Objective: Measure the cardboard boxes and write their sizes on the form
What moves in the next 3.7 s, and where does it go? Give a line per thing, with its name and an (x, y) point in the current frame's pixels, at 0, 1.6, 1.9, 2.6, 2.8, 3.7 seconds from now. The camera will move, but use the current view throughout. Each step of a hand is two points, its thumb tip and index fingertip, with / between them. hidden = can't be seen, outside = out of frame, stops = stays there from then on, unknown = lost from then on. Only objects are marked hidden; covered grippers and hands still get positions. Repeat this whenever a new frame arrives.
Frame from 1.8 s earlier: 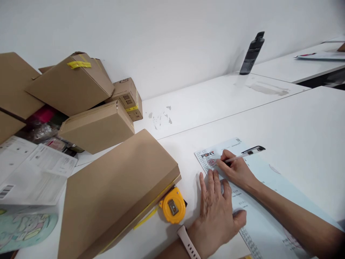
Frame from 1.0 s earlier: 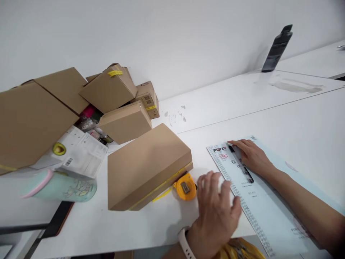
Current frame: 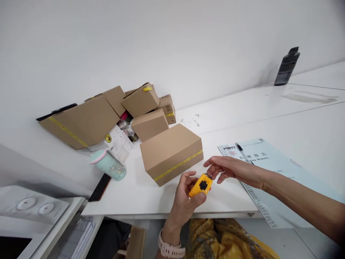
yellow tape measure: (201, 186) (127, 164) (127, 165) (182, 198) (186, 178) (193, 175)
left hand: (206, 192)/(197, 173) (127, 157)/(131, 157) (128, 158)/(131, 157) (169, 191)/(179, 183) (172, 167)/(181, 168) (176, 158)/(186, 163)
right hand: (209, 158)/(204, 168) (179, 131)/(184, 137) (178, 133)/(186, 139) (161, 126)/(169, 129) (156, 128)/(164, 131) (156, 135)/(164, 134)

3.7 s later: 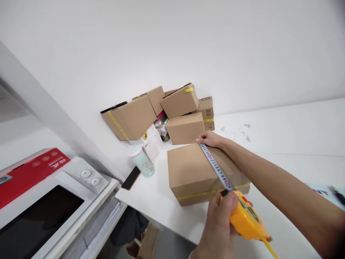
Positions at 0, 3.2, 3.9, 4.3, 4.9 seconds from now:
yellow tape measure: (246, 217) outside outside outside (197, 178)
flat cardboard box with yellow tape: (205, 173) (235, 195) (207, 181) (205, 177) (205, 177)
left hand: (231, 191)/(239, 197) outside unknown
right hand: (193, 142)/(202, 144) (267, 171)/(228, 158) (273, 212)/(246, 184) outside (341, 194)/outside

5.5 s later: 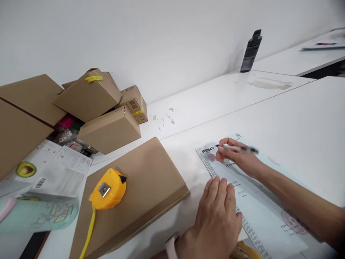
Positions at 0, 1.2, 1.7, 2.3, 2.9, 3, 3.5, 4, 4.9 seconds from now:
left hand: (241, 212)/(231, 184) (238, 193)/(223, 169) stops
right hand: (218, 146)/(220, 149) (212, 154)/(219, 159) (213, 156)/(221, 163) stops

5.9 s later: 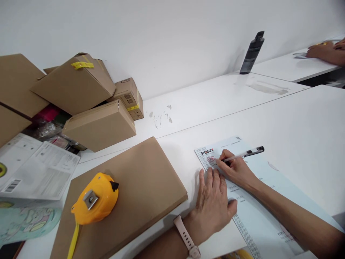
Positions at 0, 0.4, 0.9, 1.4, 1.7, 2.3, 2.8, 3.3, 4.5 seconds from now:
yellow tape measure: (96, 199) (96, 199) (96, 199) (96, 199) (96, 199) (104, 195) outside outside (18, 243)
black and clear pen: (241, 155) (243, 154) (242, 155) (245, 153) (235, 171) (230, 179) (230, 179) (230, 179) hidden
left hand: (239, 199)/(223, 174) (238, 199)/(222, 174) (239, 199)/(222, 174) (238, 199)/(222, 174) (240, 200)/(228, 177) (111, 200)/(100, 178) unknown
right hand: (214, 159)/(223, 165) (214, 159)/(223, 164) (215, 158)/(223, 164) (217, 157)/(224, 162) (225, 158)/(213, 154) (232, 151)/(223, 143) outside (174, 156)/(182, 166) (154, 157)/(169, 167)

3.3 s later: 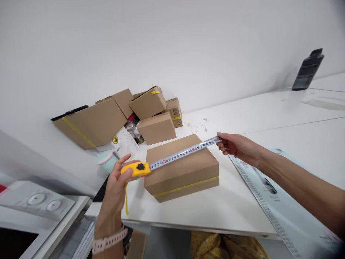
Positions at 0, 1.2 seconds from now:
left hand: (136, 168)/(132, 156) (129, 159)/(134, 158)
right hand: (214, 135)/(218, 145) (197, 143)/(206, 154)

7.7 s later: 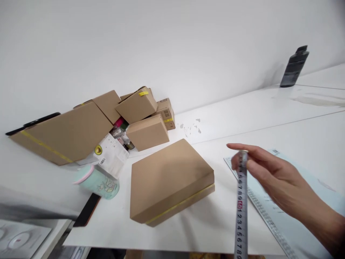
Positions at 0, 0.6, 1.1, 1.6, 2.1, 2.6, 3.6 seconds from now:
yellow tape measure: (241, 223) (211, 214) (199, 210) (210, 204) stops
black and clear pen: hidden (253, 172) (267, 170) (272, 168) (277, 161) (275, 164) (274, 164)
right hand: (244, 154)/(227, 145) (246, 194)/(245, 197) (253, 159)/(244, 159) (248, 157)/(240, 161) (245, 163)/(251, 170) (246, 168)/(254, 175) (246, 168)/(254, 175)

